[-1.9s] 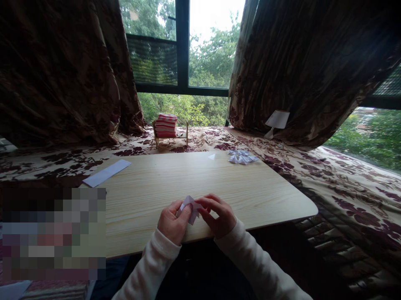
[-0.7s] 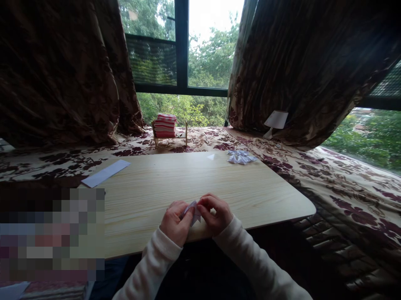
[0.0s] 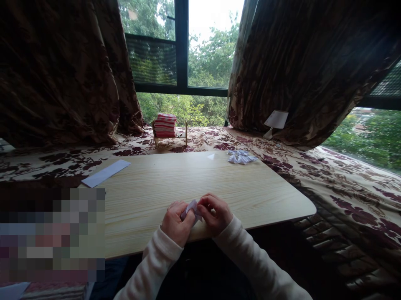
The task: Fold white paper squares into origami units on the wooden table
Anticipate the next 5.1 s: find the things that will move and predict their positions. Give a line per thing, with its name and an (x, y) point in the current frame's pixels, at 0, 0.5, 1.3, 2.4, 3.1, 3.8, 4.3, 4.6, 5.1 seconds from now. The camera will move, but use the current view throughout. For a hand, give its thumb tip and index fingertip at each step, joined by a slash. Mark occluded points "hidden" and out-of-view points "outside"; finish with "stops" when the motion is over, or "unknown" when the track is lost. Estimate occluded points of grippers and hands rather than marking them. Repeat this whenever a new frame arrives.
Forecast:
left hand: (192, 209)/(195, 218) (192, 210)/(196, 217) (195, 208)/(195, 216) (194, 205)/(195, 205) (195, 207)/(196, 210) (193, 205)/(194, 203) stops
right hand: (201, 207)/(199, 210) (200, 207)/(199, 209) (197, 207)/(198, 210) (204, 196)/(203, 211) (200, 201)/(200, 211) (202, 200)/(198, 202) (198, 209)/(196, 197) (197, 209)/(192, 200) (199, 208)/(193, 200)

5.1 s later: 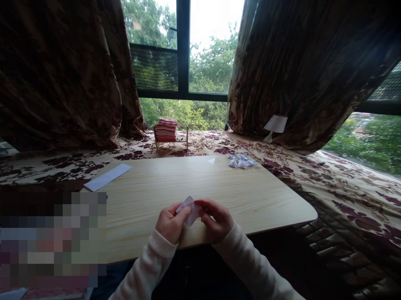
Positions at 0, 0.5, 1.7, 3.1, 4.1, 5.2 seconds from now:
left hand: (193, 207)/(195, 207) (195, 209)/(196, 211) (195, 212)/(197, 219) (197, 213)/(197, 221) (193, 208)/(195, 210) (196, 214)/(199, 218)
right hand: (201, 213)/(194, 204) (200, 211)/(196, 206) (201, 210)/(199, 213) (198, 209)/(198, 210) (199, 212)/(195, 210) (203, 213)/(198, 216)

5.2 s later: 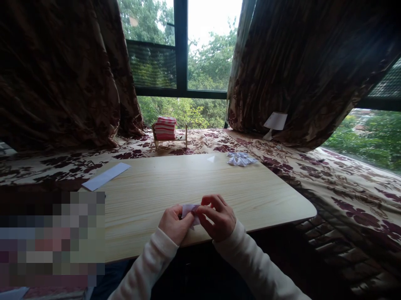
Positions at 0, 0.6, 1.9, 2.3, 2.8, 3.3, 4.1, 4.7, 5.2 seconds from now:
right hand: (201, 211)/(197, 214) (199, 211)/(197, 214) (200, 212)/(197, 214) (200, 211)/(195, 213) (201, 203)/(196, 203) (195, 208)/(195, 210) (199, 203)/(197, 206) (199, 201)/(198, 210) (196, 206)/(194, 208)

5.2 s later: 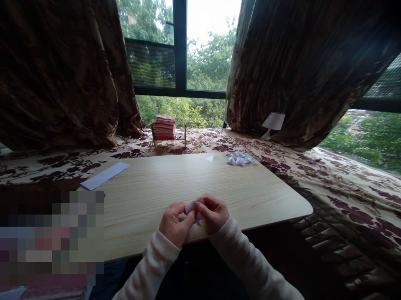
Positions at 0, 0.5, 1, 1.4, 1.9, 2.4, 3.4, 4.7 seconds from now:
white folded origami paper: (193, 210) (193, 213) (191, 205) (189, 202) (186, 200) (180, 207) (183, 207) (180, 200)
left hand: (196, 210)/(195, 218) (197, 213)/(198, 222) (190, 202)/(193, 203) (190, 203)/(191, 201) (187, 203)/(189, 204) (186, 209)/(187, 211) (183, 208)/(186, 210) (178, 196)/(180, 201)
right hand: (195, 204)/(194, 206) (195, 204)/(196, 212) (197, 198)/(194, 202) (194, 202)/(191, 208) (188, 208)/(186, 214) (185, 214)/(184, 217) (187, 211)/(191, 216) (188, 209)/(180, 204)

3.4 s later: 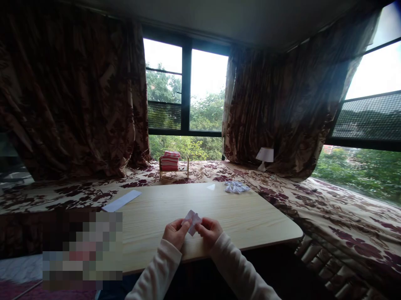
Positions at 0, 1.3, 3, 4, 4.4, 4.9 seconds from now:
white folded origami paper: (192, 221) (190, 215) (188, 217) (190, 213) stops
left hand: (193, 220)/(194, 224) (188, 212)/(189, 217) (189, 214)/(190, 215) (191, 215)/(192, 215) (192, 217)/(193, 216) (190, 216)/(190, 215)
right hand: (195, 225)/(198, 231) (196, 222)/(190, 217) (197, 221)/(190, 218) (195, 220)/(193, 221) (195, 220)/(193, 221) (194, 218)/(197, 216)

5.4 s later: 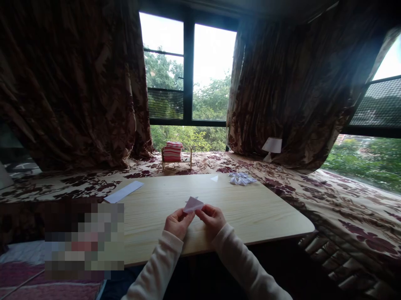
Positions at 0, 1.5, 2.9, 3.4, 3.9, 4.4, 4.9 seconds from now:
white folded origami paper: (193, 205) (194, 207) (194, 211) (194, 216) (193, 219) stops
left hand: (195, 211)/(194, 209) (194, 212)/(194, 212) (191, 210)/(186, 204) (192, 210)/(194, 215) (190, 211)/(192, 220) (190, 211)/(191, 221) (192, 211)/(194, 217)

